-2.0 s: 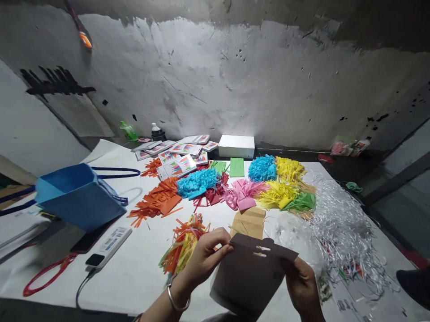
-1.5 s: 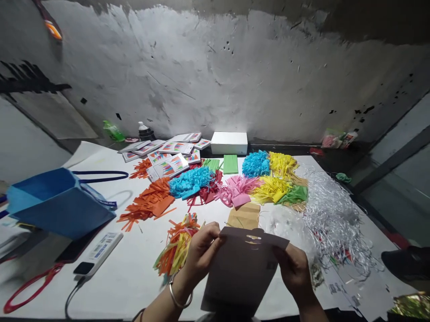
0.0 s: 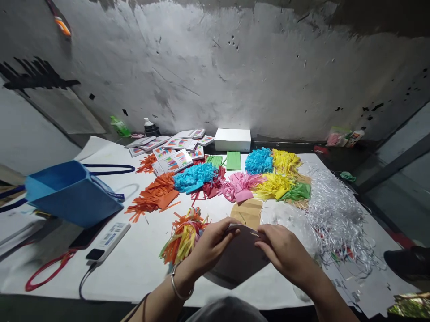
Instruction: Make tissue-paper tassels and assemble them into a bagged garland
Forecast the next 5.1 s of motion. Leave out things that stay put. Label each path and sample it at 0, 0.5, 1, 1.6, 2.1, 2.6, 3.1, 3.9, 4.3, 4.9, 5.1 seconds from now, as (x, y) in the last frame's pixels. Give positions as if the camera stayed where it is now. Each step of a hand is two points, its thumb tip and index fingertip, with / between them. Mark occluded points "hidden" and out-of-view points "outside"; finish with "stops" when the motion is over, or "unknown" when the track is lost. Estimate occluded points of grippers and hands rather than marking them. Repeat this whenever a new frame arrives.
white printed garland box: (239, 256) (236, 260) (234, 258) (235, 256) (236, 258) (235, 261) (232, 263) (227, 263) (194, 274) (191, 265) (202, 277)
tan sticker sheet: (247, 213) (247, 213) (247, 213) (247, 213) (247, 213) (247, 213) (247, 213) (247, 213) (247, 213) (247, 213) (251, 202)
left hand: (239, 231)/(243, 230) (241, 222)/(245, 226) (241, 221)/(244, 227) (244, 219)/(244, 227) (246, 222)/(249, 226) (248, 228)/(250, 231) (237, 226)/(233, 243) (228, 228)/(229, 240) unknown
right hand: (258, 242)/(254, 237) (257, 239)/(253, 232) (255, 240)/(250, 226) (259, 232)/(253, 227) (259, 234)/(259, 234) (258, 242)/(264, 243) (259, 252)/(267, 264) (262, 244)/(254, 256) (233, 261)/(224, 265) (239, 236)/(238, 235) (268, 228)/(267, 224)

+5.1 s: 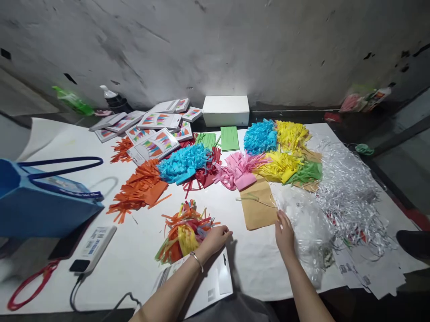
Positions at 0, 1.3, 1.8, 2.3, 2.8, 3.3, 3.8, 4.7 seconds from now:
white printed garland box: (205, 284) (225, 268) (228, 269) (230, 269) (230, 270) (232, 267) (233, 270) (228, 258)
tan sticker sheet: (259, 205) (266, 185) (256, 189) (253, 194) (250, 197) (249, 198) (248, 201) (247, 204)
left hand: (232, 232)/(229, 238) (250, 220)/(249, 228) (255, 217)/(251, 231) (256, 217)/(252, 231) (256, 217)/(253, 229) (258, 216)/(253, 232) (257, 218)/(252, 231) (244, 220)/(239, 221)
right hand: (276, 220)/(273, 213) (266, 215)/(270, 209) (260, 219)/(259, 212) (259, 218)/(257, 216) (261, 217)/(257, 217) (263, 219)/(258, 218) (262, 219)/(258, 220) (253, 229)/(261, 206)

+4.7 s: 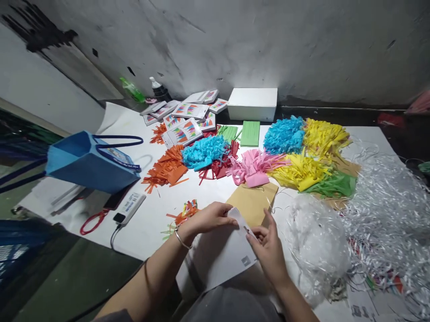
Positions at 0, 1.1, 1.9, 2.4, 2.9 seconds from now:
white printed garland box: (218, 253) (189, 266) (185, 264) (160, 220) (127, 226)
left hand: (241, 221)/(238, 221) (215, 221)/(214, 223) (201, 215)/(205, 215) (91, 194)/(111, 187) (74, 232)/(100, 221)
right hand: (250, 233)/(264, 211) (225, 233)/(228, 228) (225, 242)/(238, 216) (213, 265)/(203, 245) (155, 246)/(145, 245)

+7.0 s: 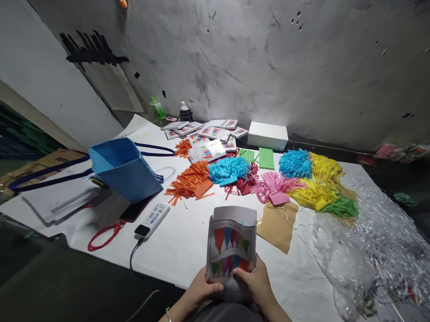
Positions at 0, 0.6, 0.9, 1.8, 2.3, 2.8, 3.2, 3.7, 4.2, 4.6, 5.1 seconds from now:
white printed garland box: (231, 250) (230, 245) (234, 247) (238, 260) (245, 263) (245, 264) (244, 262) (251, 262) (253, 266) (253, 266) (253, 269)
multicolored tassel bundle: hidden hidden hidden hidden hidden hidden (245, 245) (254, 245) hidden hidden hidden
left hand: (224, 284)/(229, 266) (231, 258)/(232, 248) (219, 244)/(233, 245) (222, 245)/(213, 226) (222, 261)/(223, 245) (223, 260)/(224, 244) (224, 248)/(223, 233) (237, 233)/(239, 237) (247, 237)/(244, 240) (249, 243)/(251, 240) (252, 248)/(252, 242)
right hand: (234, 268)/(240, 251) (235, 257)/(243, 235) (221, 259)/(223, 236) (253, 250)/(259, 233) (269, 243)/(267, 243) (281, 264)/(276, 245) (269, 260)/(267, 246) (274, 260)/(276, 261) (270, 250)/(268, 246) (268, 249)/(265, 238) (271, 252)/(266, 249)

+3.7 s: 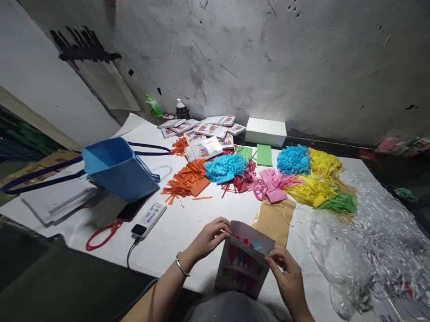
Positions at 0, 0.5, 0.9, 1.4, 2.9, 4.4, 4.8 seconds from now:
white printed garland box: (243, 261) (245, 265) (245, 266) (245, 269) (248, 273) (229, 247) (226, 245)
left hand: (229, 233)/(232, 237) (239, 237)/(237, 239) (241, 243)/(244, 239) (244, 248)/(245, 242) (246, 252)/(239, 224) (223, 208)/(224, 209) (218, 209)/(219, 212)
right hand: (267, 259)/(270, 260) (263, 249)/(261, 245) (261, 248)/(259, 237) (264, 252)/(258, 248) (257, 256)/(246, 247) (224, 260)/(224, 236) (224, 252)/(227, 229)

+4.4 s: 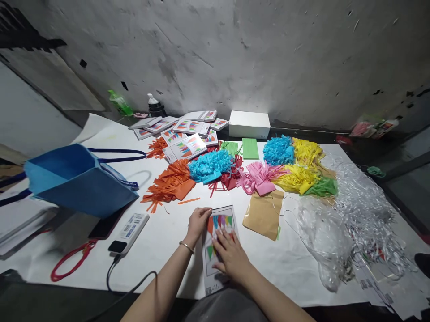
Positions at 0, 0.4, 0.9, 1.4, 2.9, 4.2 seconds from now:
white printed garland box: (220, 249) (218, 247) (219, 252) (241, 257) (243, 257) (249, 240)
left hand: (211, 210)/(212, 211) (206, 211)/(207, 214) (233, 213)/(234, 216) (257, 223)/(253, 226) (258, 219)/(255, 217) (254, 211)/(255, 213)
right hand: (216, 263)/(214, 238) (215, 254)/(217, 231) (245, 234)/(241, 227) (269, 231)/(266, 226) (265, 226)/(264, 227) (271, 216)/(273, 204)

